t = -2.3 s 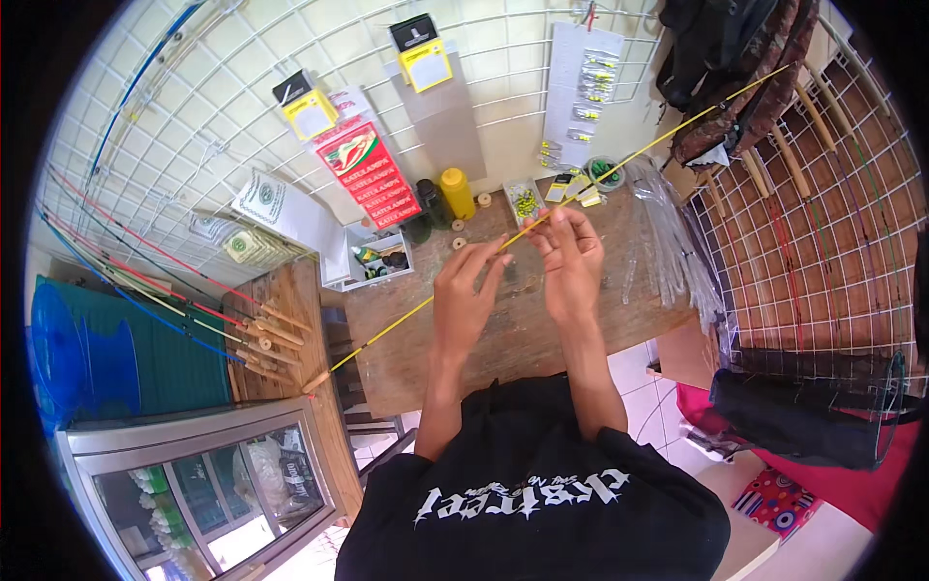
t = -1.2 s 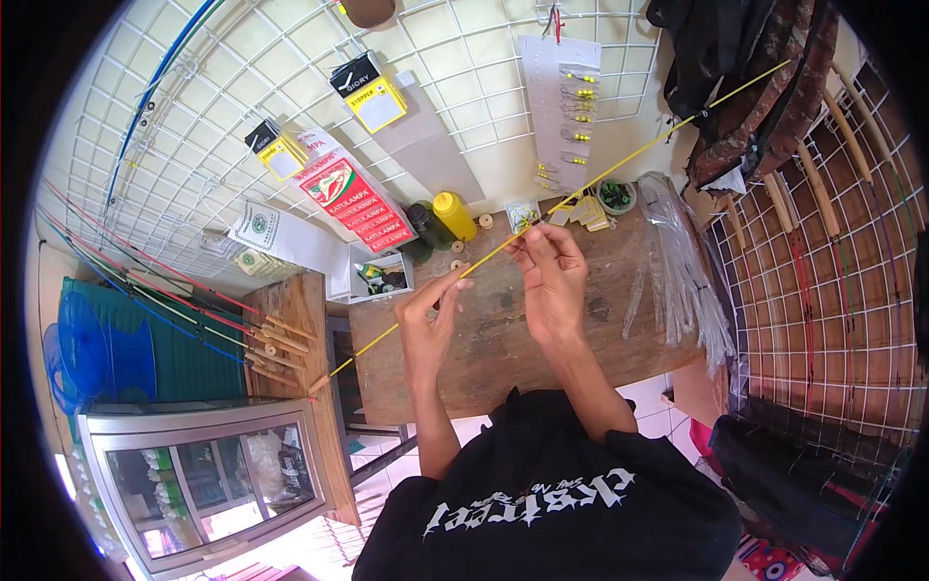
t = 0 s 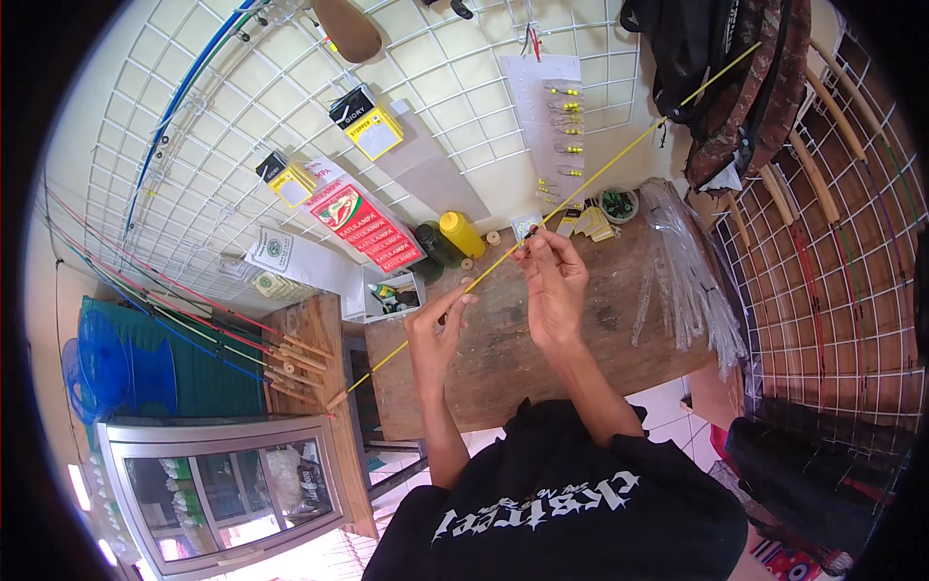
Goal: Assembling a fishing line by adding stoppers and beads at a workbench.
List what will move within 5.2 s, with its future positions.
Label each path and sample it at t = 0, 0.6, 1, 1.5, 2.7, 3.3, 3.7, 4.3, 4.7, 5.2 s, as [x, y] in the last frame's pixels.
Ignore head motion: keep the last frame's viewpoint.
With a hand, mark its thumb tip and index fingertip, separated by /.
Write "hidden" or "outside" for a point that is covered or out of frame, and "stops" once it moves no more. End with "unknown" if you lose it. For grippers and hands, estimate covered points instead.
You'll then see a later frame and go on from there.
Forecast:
yellow fishing rod with wooden handle: [488, 270] [508, 265] [519, 262] [526, 262] [536, 269] [537, 288] [545, 298] [553, 296] [549, 297] [561, 287]
left hand: [465, 297]/[467, 287] [471, 300]/[472, 286] [476, 302]/[475, 287] [475, 305]/[475, 289] [482, 308]/[482, 293] [486, 324]/[490, 305] [489, 330]/[493, 315] [486, 334]/[487, 322] [484, 332]/[483, 319] [482, 328]/[483, 315]
right hand: [538, 243]/[535, 231] [576, 220]/[573, 216] [644, 168]/[639, 165] [676, 155]/[671, 150] [689, 167]/[685, 154] [697, 174]/[694, 167] [718, 166]/[710, 167] [751, 177]/[744, 176] [763, 174]/[757, 173] [772, 176]/[766, 172]

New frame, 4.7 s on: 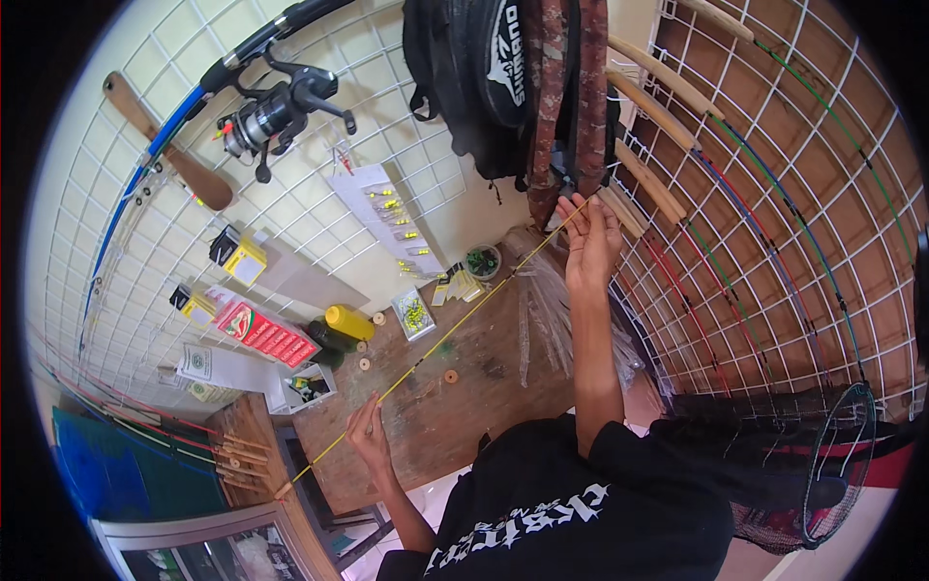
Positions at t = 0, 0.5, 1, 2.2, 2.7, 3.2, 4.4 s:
yellow fishing rod with wooden handle: [411, 370] [416, 362] [417, 362] [423, 365] [424, 381] [423, 407] [421, 425]
left hand: [377, 407]/[374, 396] [375, 404]/[373, 393] [378, 405]/[375, 391] [385, 402]/[383, 391] [402, 398]/[400, 389] [419, 412]/[415, 408] [389, 443]/[381, 435]
right hand: [596, 201]/[591, 202] [605, 200]/[601, 198] [609, 199]/[607, 198] [627, 201]/[624, 199] [636, 214]/[638, 211] [632, 225]/[635, 223] [570, 301]/[572, 302]

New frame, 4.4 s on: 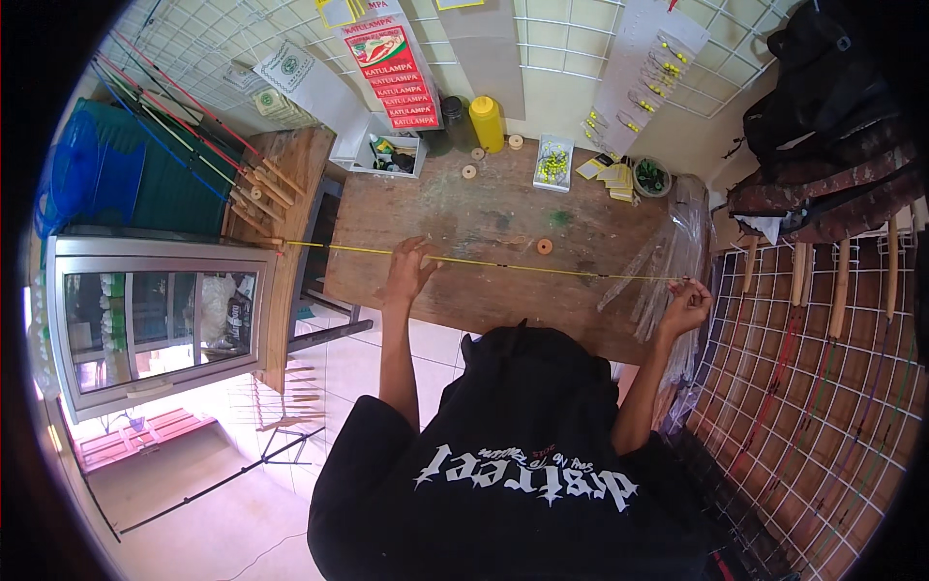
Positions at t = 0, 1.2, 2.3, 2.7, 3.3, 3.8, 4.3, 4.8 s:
yellow fishing rod with wooden handle: [467, 261] [453, 266] [441, 257] [431, 271] stops
small wooden spool of fishing line: [544, 245] [544, 245] [544, 245] [544, 245] [493, 227] [521, 250] [525, 264] [536, 253]
left hand: [436, 262]/[433, 249] [429, 270]/[432, 261] [561, 275]/[564, 267] [551, 273]/[552, 266] [492, 237]/[495, 221] [525, 263]/[526, 240] [505, 261]/[502, 247] [469, 243]/[463, 240]
right hand: [693, 280]/[692, 283] [673, 275]/[673, 275] [675, 283]/[674, 281] [687, 297]/[686, 295] [631, 295]/[633, 294] [547, 265]/[554, 254] [530, 271]/[536, 259] [545, 265]/[549, 255]

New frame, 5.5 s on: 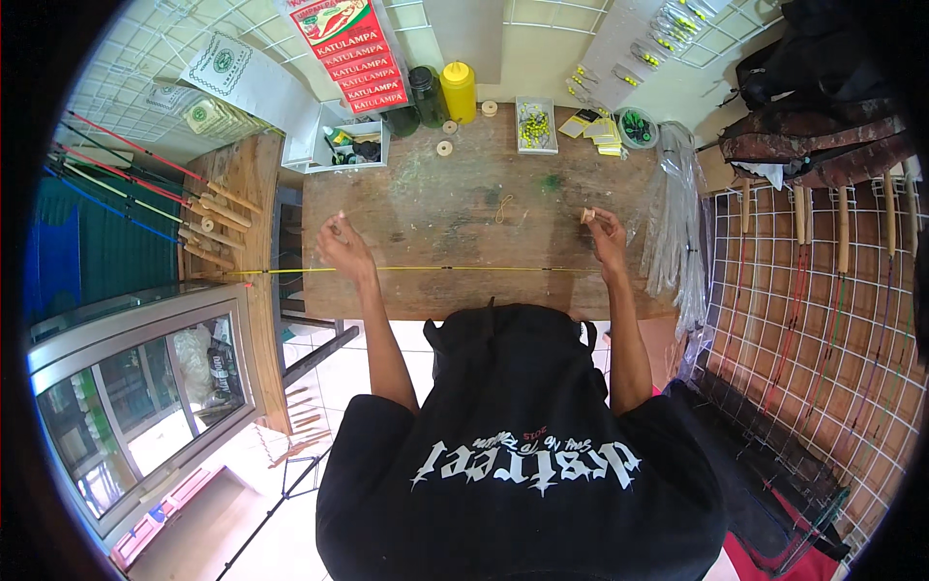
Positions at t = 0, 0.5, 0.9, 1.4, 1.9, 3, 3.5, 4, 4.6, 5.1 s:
small wooden spool of fishing line: [588, 215] [546, 223] stops
left hand: [345, 213]/[342, 218] [436, 199]/[424, 192] [580, 267]/[581, 226] [534, 252]/[538, 242] [534, 265]/[532, 260] [515, 237]/[513, 239] [496, 245]/[494, 245] [331, 165]/[323, 157] [332, 173]/[322, 166] [327, 179]/[319, 167]
right hand: [588, 216]/[590, 208] [580, 214]/[591, 206] [593, 218]/[581, 201] [541, 257]/[554, 200] [552, 238]/[551, 238] [551, 246]/[555, 240] [513, 250]/[510, 242] [483, 231]/[485, 225] [477, 226]/[477, 221] [476, 224]/[481, 218]

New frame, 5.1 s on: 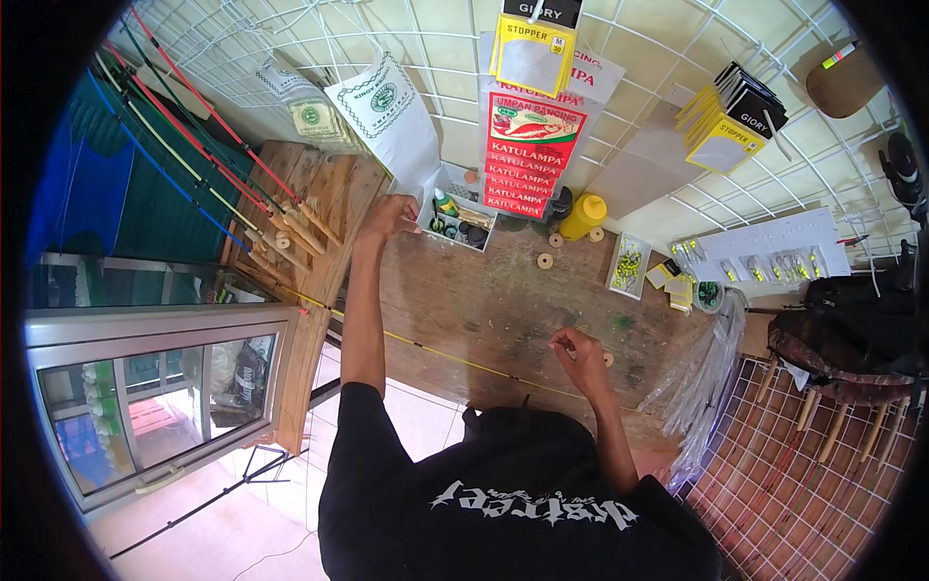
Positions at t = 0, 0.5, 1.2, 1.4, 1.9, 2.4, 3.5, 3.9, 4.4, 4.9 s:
tiny red bead: hidden hidden hidden hidden hidden hidden hidden hidden [518, 337] [578, 377]
left hand: [416, 233]/[412, 218] [413, 231]/[412, 215] [413, 229]/[411, 213] [411, 232]/[411, 216] [406, 230]/[405, 213] [409, 233]/[410, 216] [411, 212]/[404, 202] [408, 206]/[401, 198] [517, 337]/[516, 332] [578, 379]/[579, 373]
right hand: [553, 346]/[558, 341] [555, 345]/[559, 341] [557, 346]/[560, 342] [557, 346]/[560, 342] [558, 346]/[562, 343] [558, 345]/[563, 341] [565, 347]/[569, 342] [574, 350]/[578, 345] [558, 376]/[561, 372] [589, 393]/[593, 388]

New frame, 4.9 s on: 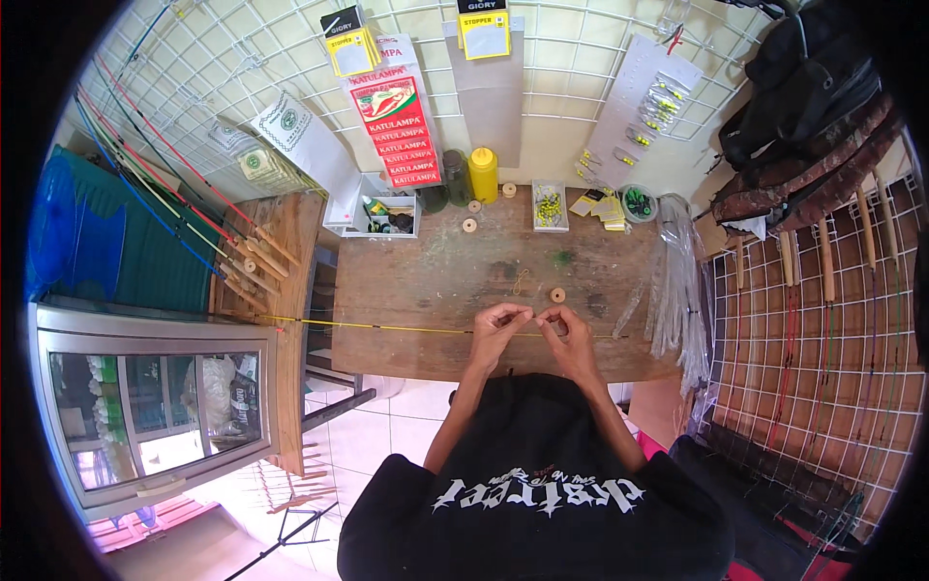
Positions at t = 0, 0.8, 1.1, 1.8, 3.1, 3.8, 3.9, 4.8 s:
tiny red bead: [528, 314] [542, 312] [550, 313] [542, 305] [546, 324] stops
left hand: [528, 315]/[528, 310] [540, 311]/[537, 313] [540, 308]/[538, 306] [538, 308]/[537, 304] [543, 324]/[534, 320] [545, 329]/[538, 321] stops
right hand: [542, 324]/[545, 318] [550, 320]/[554, 313] [554, 317]/[557, 310] [555, 319]/[559, 310] [561, 331]/[566, 326] [561, 333]/[566, 328] unknown

